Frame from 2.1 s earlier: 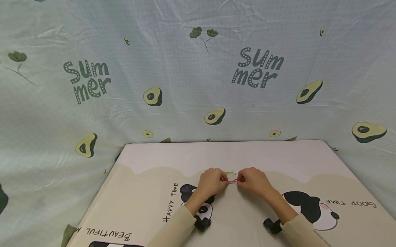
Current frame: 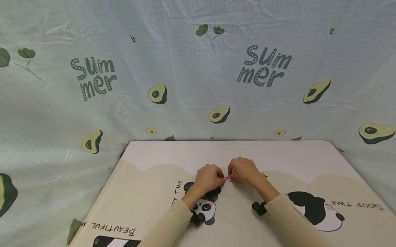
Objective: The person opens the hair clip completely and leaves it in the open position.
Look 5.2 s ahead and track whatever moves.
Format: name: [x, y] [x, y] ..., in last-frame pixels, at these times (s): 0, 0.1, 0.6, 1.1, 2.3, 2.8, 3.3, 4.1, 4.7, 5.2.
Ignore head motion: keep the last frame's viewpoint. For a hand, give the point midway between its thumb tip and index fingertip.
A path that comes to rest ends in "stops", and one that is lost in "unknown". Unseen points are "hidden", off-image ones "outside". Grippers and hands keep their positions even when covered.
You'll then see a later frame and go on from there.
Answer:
right hand: [228, 176] [228, 176] [227, 176] [228, 171] [231, 180] [232, 180] [232, 181] [234, 182] stops

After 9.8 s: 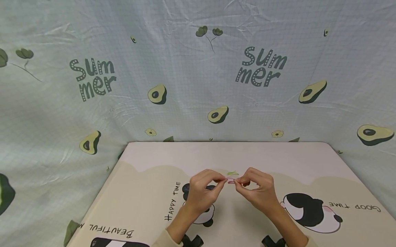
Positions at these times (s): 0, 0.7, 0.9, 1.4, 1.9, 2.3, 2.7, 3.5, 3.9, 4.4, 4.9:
pink hair clip: [230, 179] [230, 178] [230, 178] [231, 177] [232, 177] [233, 176] [234, 180] [237, 189] stops
left hand: [223, 178] [223, 178] [223, 178] [224, 178] [224, 178] [225, 176] [227, 181] [229, 188] stops
right hand: [236, 184] [233, 180] [233, 180] [234, 180] [236, 179] [237, 179] [238, 183] [241, 192] stops

